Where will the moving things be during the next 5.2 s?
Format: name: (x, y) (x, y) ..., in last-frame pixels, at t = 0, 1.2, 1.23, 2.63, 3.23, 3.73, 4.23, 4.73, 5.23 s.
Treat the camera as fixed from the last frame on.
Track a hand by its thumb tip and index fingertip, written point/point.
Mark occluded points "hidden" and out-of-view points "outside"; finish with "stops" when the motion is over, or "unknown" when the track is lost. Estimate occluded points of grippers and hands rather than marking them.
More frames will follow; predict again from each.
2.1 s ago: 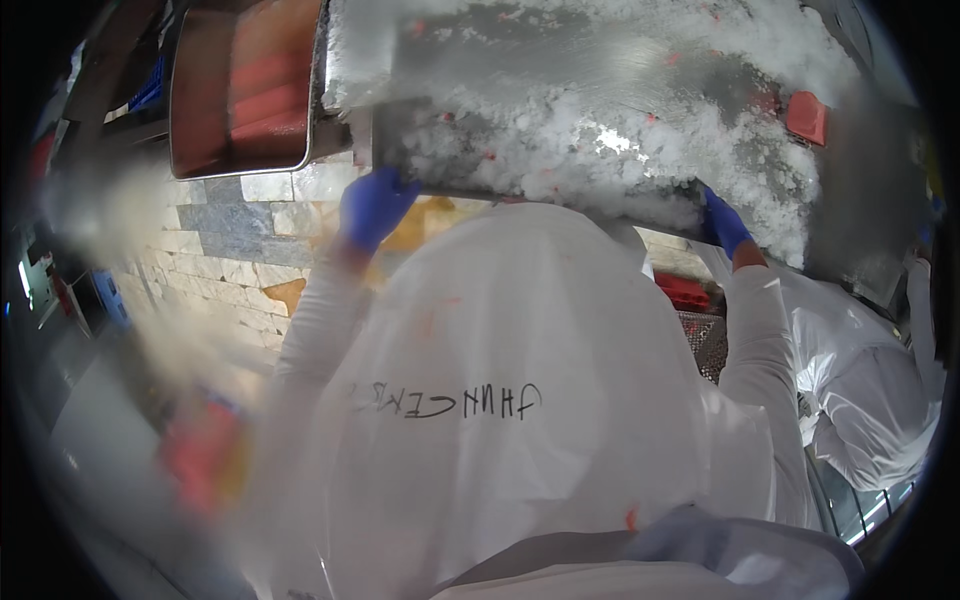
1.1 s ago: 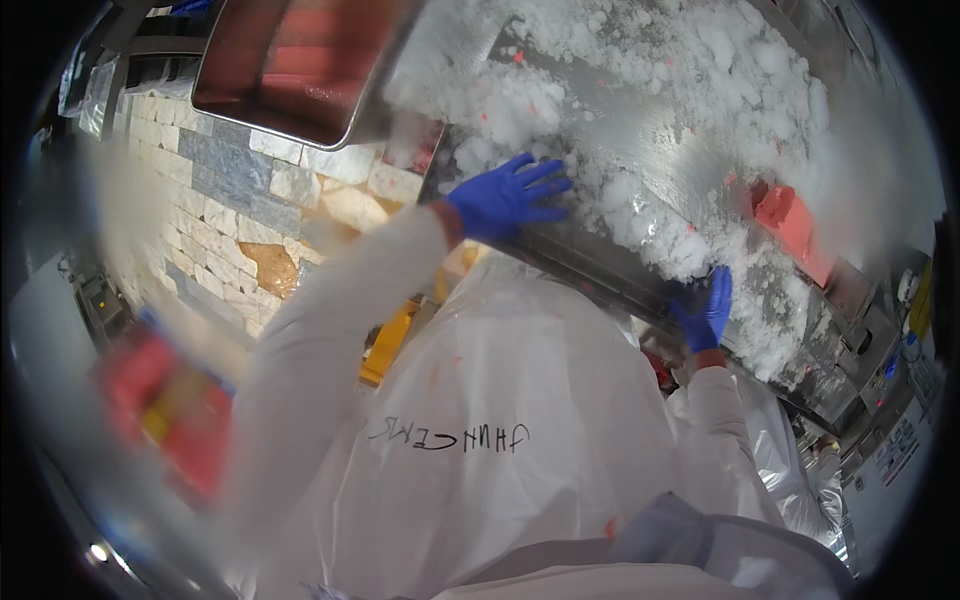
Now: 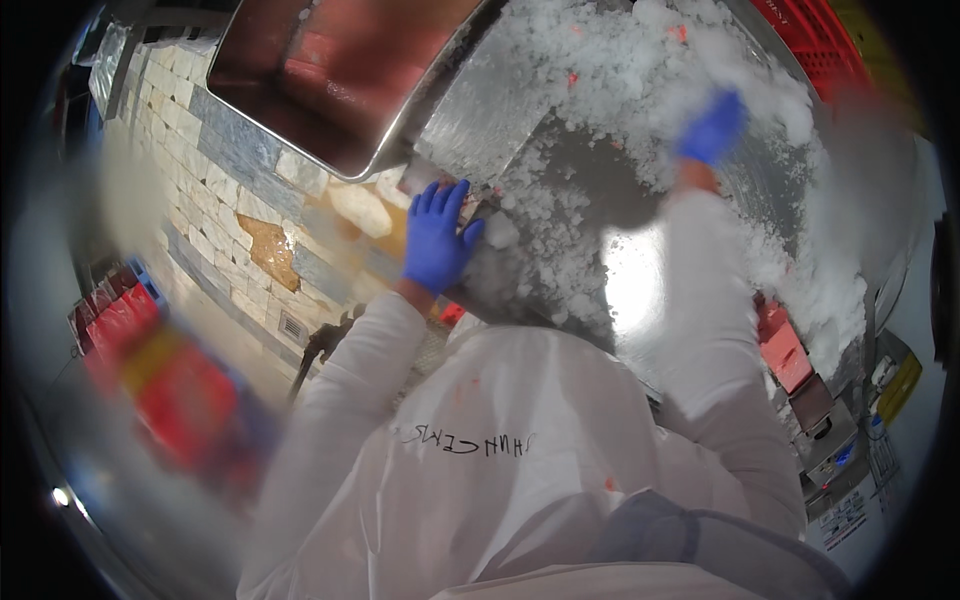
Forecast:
pink rectangular food block: (782, 343) (782, 343) (782, 343) (770, 354) (685, 253) (621, 202) (622, 223) (394, 95) hidden
clear plastic sleeve: hidden (785, 345) (785, 345) (775, 357) (694, 261) (634, 216) (633, 240) (458, 127) (655, 318)
left hand: (475, 223)/(465, 184) (503, 204)/(498, 164) (531, 208)/(531, 167) (776, 351)/(764, 340) (645, 257)/(690, 208) (631, 229)/(648, 184) (624, 261)/(659, 235) (561, 192)/(572, 139) (603, 248)/(626, 229)
right hand: (695, 103)/(711, 87) (728, 356)/(724, 332) (735, 363)/(733, 342) (763, 355)/(765, 337) (769, 322)/(783, 319) (682, 309)/(693, 293) (690, 363)/(692, 354) (565, 199)/(562, 176) (742, 433)/(770, 407)

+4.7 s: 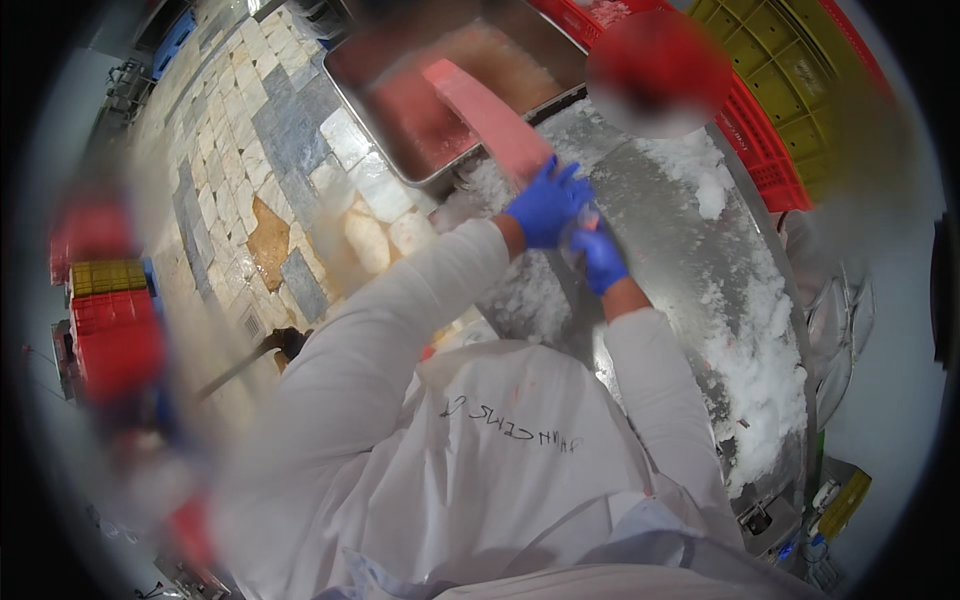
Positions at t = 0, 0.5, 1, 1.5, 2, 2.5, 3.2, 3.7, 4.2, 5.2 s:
clear plastic sleeve: (528, 162) (627, 306) (889, 494) (754, 287) (631, 351) (627, 408) (655, 378) (669, 423) (711, 469) hidden
pink rectangular food block: hidden hidden (741, 538) (741, 538) (741, 538) (741, 538) (741, 538) (741, 538) (741, 538) (739, 435)
left hand: (573, 233)/(591, 198) (593, 276)/(612, 264) (797, 362)/(826, 292) (667, 361)/(693, 322) (588, 254)/(600, 254) (547, 378)/(572, 388) (645, 341)/(677, 318) (643, 421)/(670, 400) (695, 443)/(703, 433) (727, 406)/(723, 393)
right hand: (575, 235)/(577, 222) (695, 427)/(718, 403) unknown

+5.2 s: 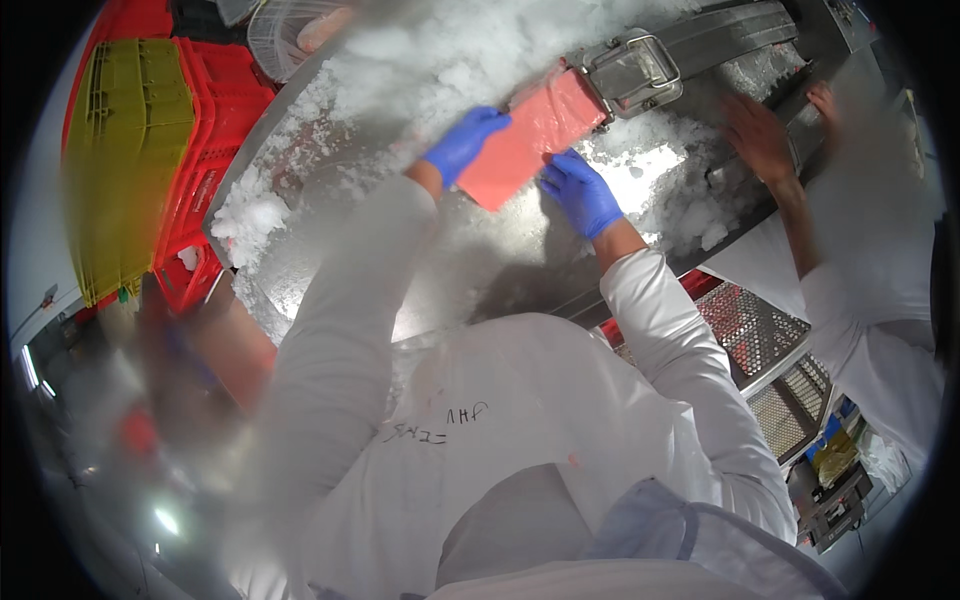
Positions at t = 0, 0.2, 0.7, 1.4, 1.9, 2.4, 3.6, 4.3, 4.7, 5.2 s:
pink rectangular food block: (530, 138) (547, 149) (504, 182) (310, 335) (307, 352) (337, 339) hidden hidden hidden hidden
clear plastic sleeve: (535, 130) (554, 141) (536, 168) (334, 313) (328, 324) (362, 305) (224, 541) (436, 257) (340, 350) (384, 380)
left hand: (512, 125)/(505, 120) (541, 169)/(526, 154) (494, 218)/(506, 199) (373, 300)/(343, 274) (370, 313)/(339, 287) (385, 310)/(372, 293) (232, 421)/(202, 400) (342, 339)/(338, 326) (392, 348)/(386, 329) (363, 367)/(360, 357)
right hand: (559, 159)/(549, 145) (554, 166)/(550, 151) (518, 210)/(495, 203) (429, 285)/(407, 223) (431, 287)/(403, 240) (484, 255)/(480, 240) unknown

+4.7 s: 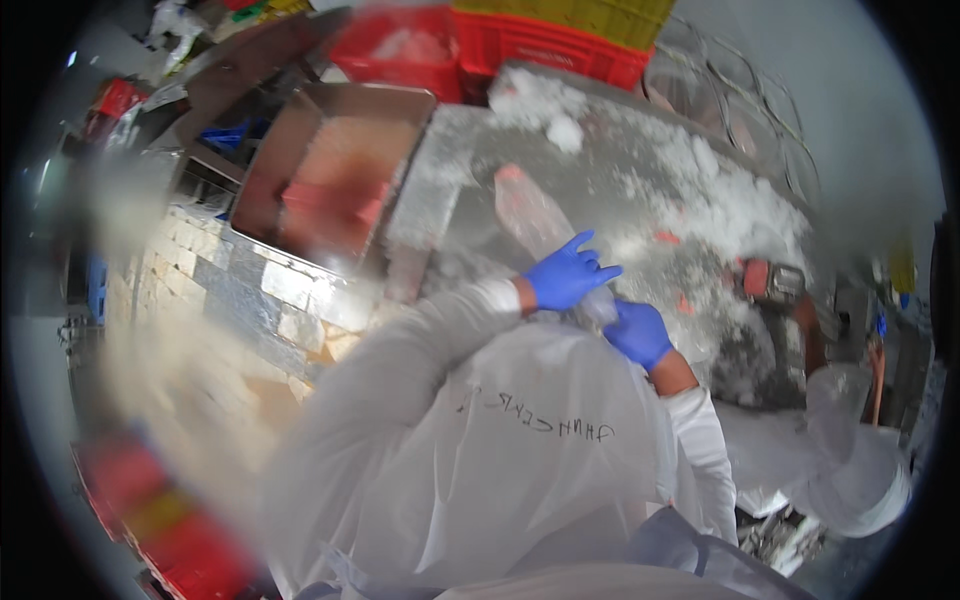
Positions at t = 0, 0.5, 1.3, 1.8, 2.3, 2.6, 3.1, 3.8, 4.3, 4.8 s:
clear plastic sleeve: (547, 237) (595, 285) (554, 244) (636, 283) (652, 304) (677, 314) hidden hidden hidden hidden
pink rectangular food block: (754, 277) (754, 277) (754, 277) (754, 277) (754, 277) (754, 277) (754, 277) (724, 276) (719, 270) (605, 241)
clear plastic sleeve: hidden hidden (724, 264) (724, 264) (724, 264) (724, 264) (724, 264) (726, 277) (716, 272) (609, 239)
small pink food scrap: hidden hidden (662, 237) (662, 237) (662, 237) (662, 237) (665, 245) (640, 145) stops
left hand: (577, 280)/(597, 265) (568, 264)/(572, 257) (517, 194)/(514, 184) (617, 254)/(622, 250) (642, 314)/(651, 283) (668, 314)/(678, 290) (660, 250)/(665, 242) (719, 271)/(708, 268) (685, 270)/(681, 274) (563, 257)/(580, 218)
right hand: (611, 328)/(609, 310) (616, 297)/(619, 268) (624, 331)/(627, 320) (666, 307)/(650, 274) (647, 323)/(660, 303) (686, 329)/(678, 309) (859, 233)/(863, 227) (712, 284)/(706, 279) (679, 284)/(665, 271) (696, 269)/(708, 264)

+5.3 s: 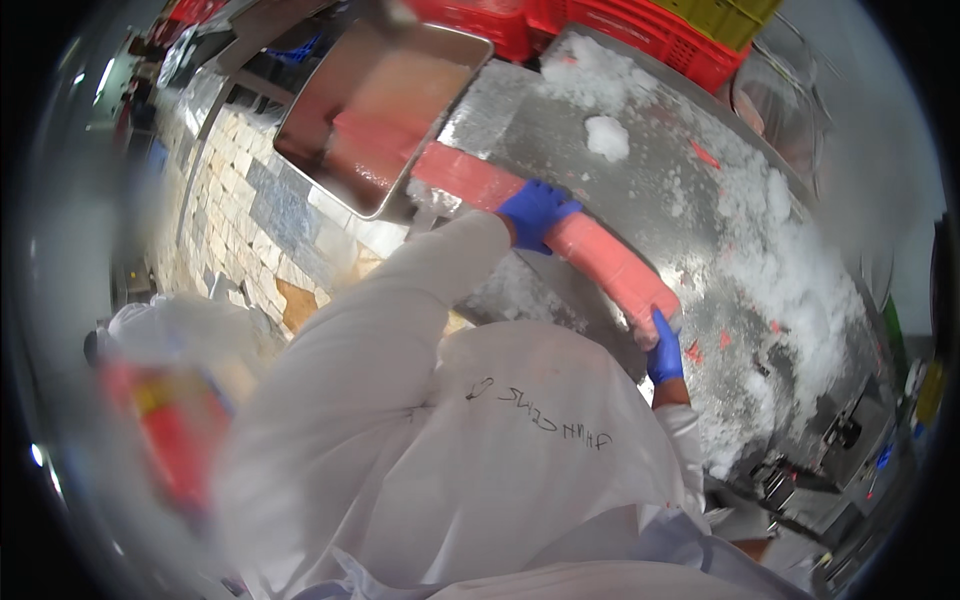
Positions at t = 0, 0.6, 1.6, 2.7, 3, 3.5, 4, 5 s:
pink rectangular food block: (555, 225) (582, 249) (398, 97) stops
clear plastic sleeve: (562, 229) (569, 248) (711, 289) (596, 291) (605, 310) (564, 266) (519, 254) (613, 354)
left hand: (549, 250)/(575, 208) (560, 271)/(588, 245) (538, 216)/(552, 205) (524, 226)/(530, 221) (579, 281)/(588, 275) (426, 316)/(475, 295) (467, 293)/(528, 290) (597, 335)/(615, 318)
right hand: (653, 314)/(656, 306) (662, 371)/(657, 370) (861, 484)/(907, 452) (666, 362)/(664, 328) (615, 343)/(620, 314) (628, 364)/(642, 348) (589, 345)/(600, 327) (588, 398)/(598, 369)

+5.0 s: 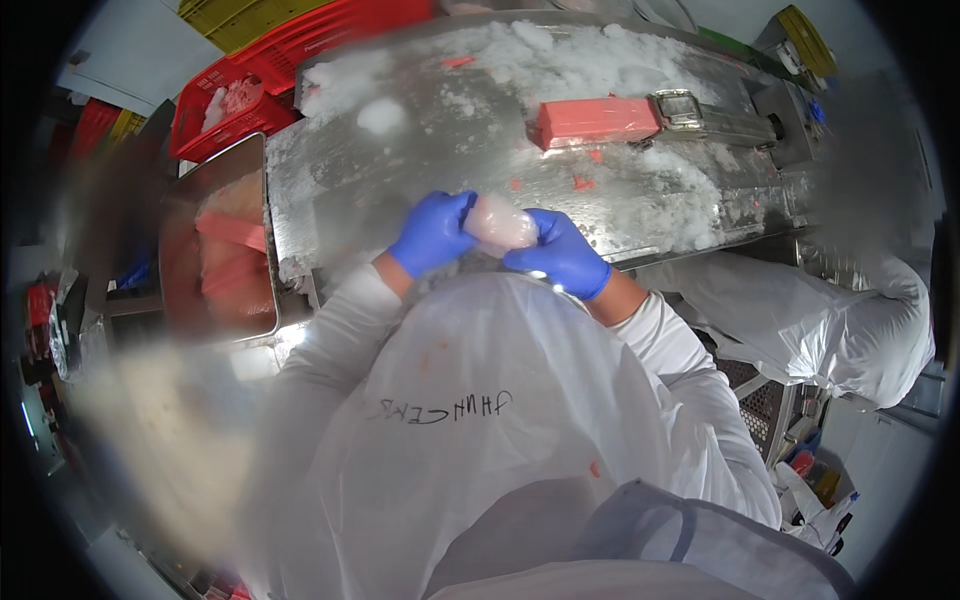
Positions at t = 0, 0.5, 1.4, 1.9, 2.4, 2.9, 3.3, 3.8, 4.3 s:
clear plastic sleeve: (499, 225) (778, 93) hidden hidden hidden hidden hidden hidden hidden
pink rectangular food block: (597, 120) (597, 120) (592, 153) (589, 165) (399, 208) (234, 276) (237, 300) stops
clear plastic sleeve: (597, 120) (597, 120) (603, 143) (590, 152) (418, 184) (288, 242) (359, 191) (718, 176) (804, 172)
left hand: (476, 226)/(476, 203) (589, 156)/(590, 148) (605, 130)/(591, 135) (560, 167)/(563, 172) (456, 209)/(457, 146) (287, 248)/(281, 251) (456, 163)/(447, 149) (499, 246)/(512, 211) (271, 298)/(259, 285)
right hand: (505, 261)/(493, 239) (726, 108)/(740, 88) (606, 160)/(600, 159) (561, 178)/(547, 179) (562, 148)/(572, 137) (585, 248)/(582, 240) (476, 212)/(472, 168) (783, 156)/(771, 149) (915, 160)/(904, 132)

